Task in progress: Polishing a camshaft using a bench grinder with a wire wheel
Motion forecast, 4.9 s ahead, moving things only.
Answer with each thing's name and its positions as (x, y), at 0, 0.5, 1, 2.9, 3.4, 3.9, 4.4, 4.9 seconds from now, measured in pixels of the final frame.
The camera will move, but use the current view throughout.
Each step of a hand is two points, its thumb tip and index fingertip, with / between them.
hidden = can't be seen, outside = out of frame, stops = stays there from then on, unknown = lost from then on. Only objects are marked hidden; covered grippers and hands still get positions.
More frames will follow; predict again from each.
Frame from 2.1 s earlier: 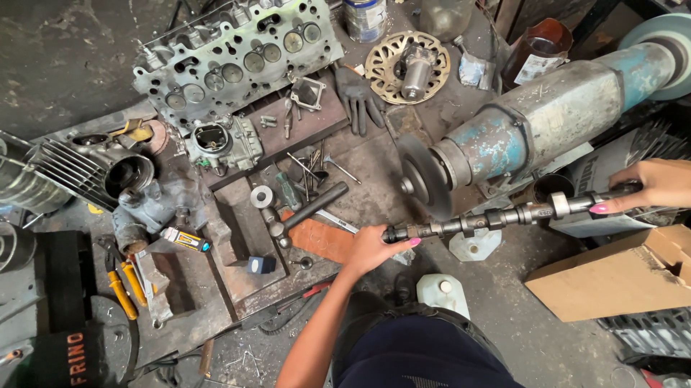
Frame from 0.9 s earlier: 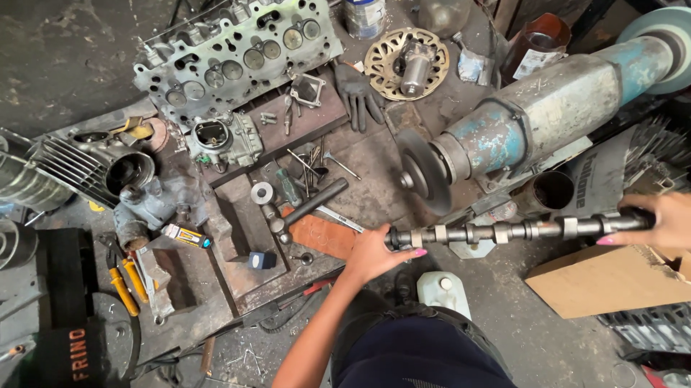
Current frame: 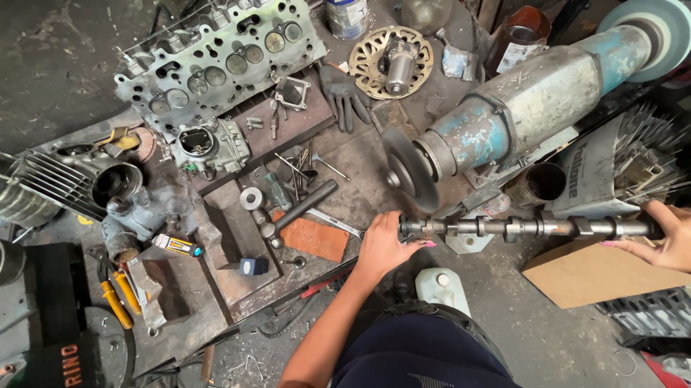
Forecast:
metal camshaft: (529, 227) (526, 213) (527, 207) (481, 293) (406, 328) (420, 331) (429, 318) (507, 251)
left hand: (432, 246)/(399, 219) (432, 242)/(393, 224) (434, 238)/(394, 223) (351, 295)/(321, 248) (362, 286)/(318, 272) (335, 310)/(337, 282) (324, 252)/(332, 232) (383, 227)/(396, 226)
right hand: (608, 246)/(647, 225) (611, 227)/(632, 201) (613, 214)/(636, 192) (628, 322)/(638, 302) (472, 386)/(472, 372) outside outside/(510, 364) (611, 282)/(618, 263)

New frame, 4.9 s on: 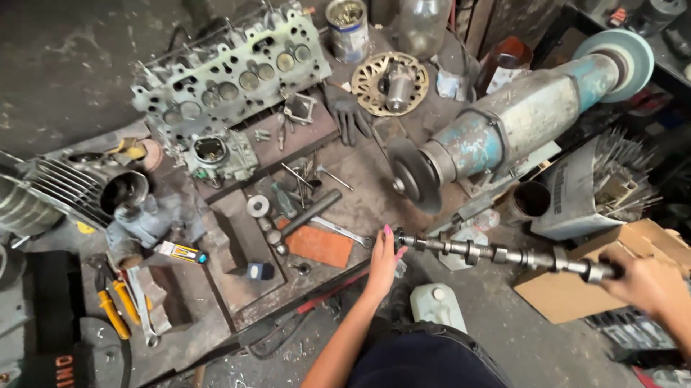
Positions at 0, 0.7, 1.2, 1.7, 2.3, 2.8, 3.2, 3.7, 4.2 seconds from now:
metal camshaft: (502, 254) (523, 211) (525, 206) (525, 202) (524, 202) (519, 207) (518, 227) (519, 214) (520, 209)
left hand: (386, 231)/(397, 232) (395, 225)/(395, 222) (399, 224)/(411, 224) (398, 222)/(400, 221) (395, 222)/(409, 224) (391, 231)/(402, 235) (399, 251)/(404, 245) (402, 235)/(407, 233) (404, 232)/(409, 231)
right hand: (599, 283)/(604, 265) (617, 204)/(618, 192) (619, 203)/(622, 190) (618, 192)/(625, 183) (619, 189)/(633, 178) (620, 197)/(621, 180) (612, 208)/(607, 189) (618, 209)/(608, 186) (622, 201)/(609, 180)

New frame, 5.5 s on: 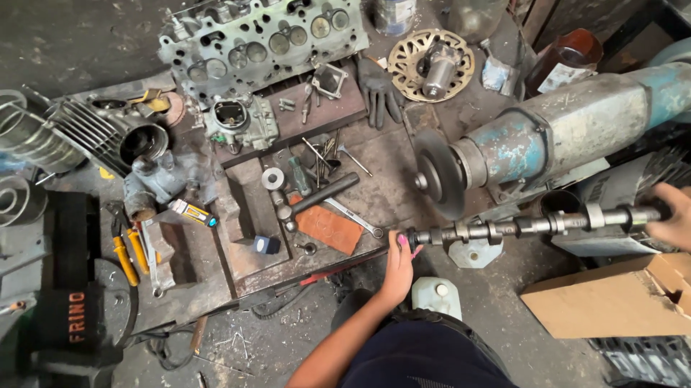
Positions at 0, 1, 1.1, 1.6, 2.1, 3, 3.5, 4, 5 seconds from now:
metal camshaft: (534, 225) (537, 232) (538, 230) (539, 225) (533, 223) (530, 222) (528, 217) (528, 215) (519, 224)
left hand: (401, 237)/(409, 237) (415, 245)/(417, 232) (414, 241)/(417, 230) (416, 235)/(419, 229) (406, 232)/(410, 229) (396, 230)/(404, 239) (393, 228)/(401, 230) (392, 225)/(403, 232) (386, 235)/(394, 229)
right hand: (646, 228)/(638, 206) (641, 218)/(650, 210) (640, 222)/(649, 207) (647, 220)/(653, 202) (644, 226)/(641, 203) (635, 222)/(638, 199) (634, 215)/(646, 199) (641, 213)/(644, 193) (629, 224)/(635, 200)

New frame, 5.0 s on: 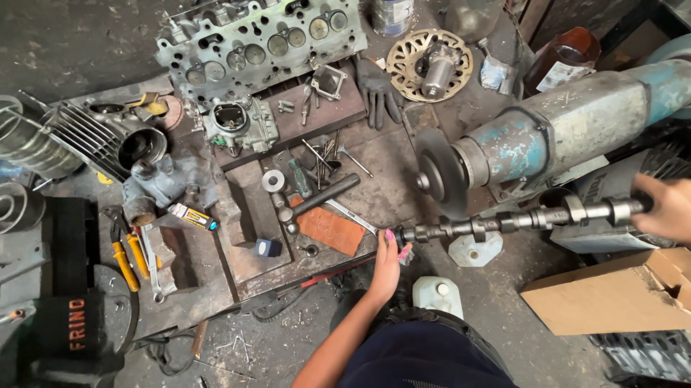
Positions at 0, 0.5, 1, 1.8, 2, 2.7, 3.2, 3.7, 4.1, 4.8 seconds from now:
metal camshaft: (520, 221) (539, 254) (555, 259) (560, 249) (535, 231) (446, 234) (439, 231) (438, 230) (437, 233) (442, 237)
left hand: (388, 234)/(395, 229) (416, 274)/(418, 249) (427, 309)/(429, 264) (384, 310)/(390, 265) (354, 260)/(361, 237) (307, 267)/(317, 262) (298, 260)/(312, 261) (298, 255)/(300, 246) (297, 265)/(292, 257) (295, 275)/(308, 261)
right hand: (629, 219)/(634, 196) (646, 216)/(658, 217) (662, 203)/(668, 213) (673, 189)/(684, 194) (623, 202)/(645, 201) (531, 225)/(527, 200) (528, 225)/(526, 205) (525, 225)/(524, 203) (528, 225)/(528, 201) (522, 208)/(533, 209)

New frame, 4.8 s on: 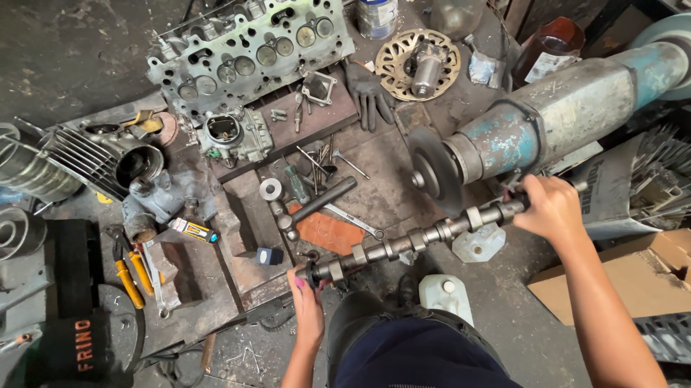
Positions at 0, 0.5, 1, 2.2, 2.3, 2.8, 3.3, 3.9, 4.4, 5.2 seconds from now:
metal camshaft: (443, 232) (460, 271) (431, 242) (427, 233) (426, 234) (427, 233) (430, 231) (482, 283) (451, 259) (476, 252)
left hand: (298, 279)/(311, 265) (310, 375)/(314, 316) (295, 306)/(297, 278) (295, 287)/(298, 260) (295, 286)/(298, 259) (295, 286)/(298, 260) (292, 286)/(295, 256) (310, 356)/(322, 335) (281, 339)/(292, 285) (345, 253)/(346, 260)
right hand: (520, 198)/(531, 198) (578, 181)/(594, 196) (504, 191)/(517, 197) (499, 188)/(513, 199) (498, 189)/(514, 200) (504, 188)/(517, 195) (509, 186)/(523, 193) (630, 172)/(643, 185) (568, 180)/(586, 186) (602, 272)/(601, 237)

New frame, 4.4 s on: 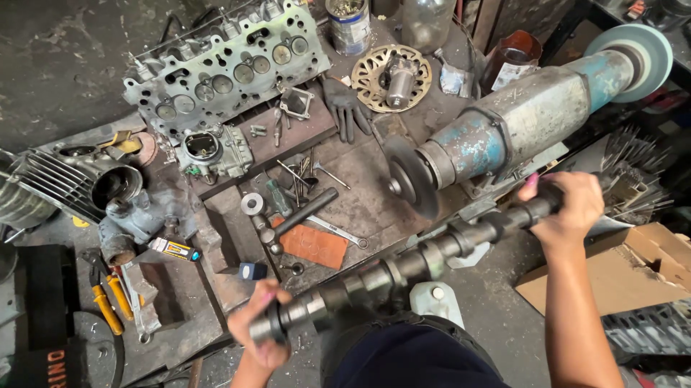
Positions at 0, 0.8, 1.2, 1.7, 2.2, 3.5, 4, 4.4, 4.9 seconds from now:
metal camshaft: (430, 257) (457, 251) (490, 237) (505, 232) (503, 230) (472, 242) (503, 241) (497, 243) (432, 232)
left hand: (264, 348)/(274, 292) (331, 262)/(331, 268) (364, 259)/(378, 284) (390, 255)/(396, 283) (373, 246)/(387, 276) (323, 277)/(316, 252) (369, 284)/(365, 224) (417, 274)/(412, 218) (371, 278)/(370, 248)
right hand: (535, 175)/(552, 180) (576, 262)/(572, 229) (606, 226)/(613, 205) (628, 200)/(675, 206) (624, 203)/(683, 212) (566, 199)/(590, 205) unknown

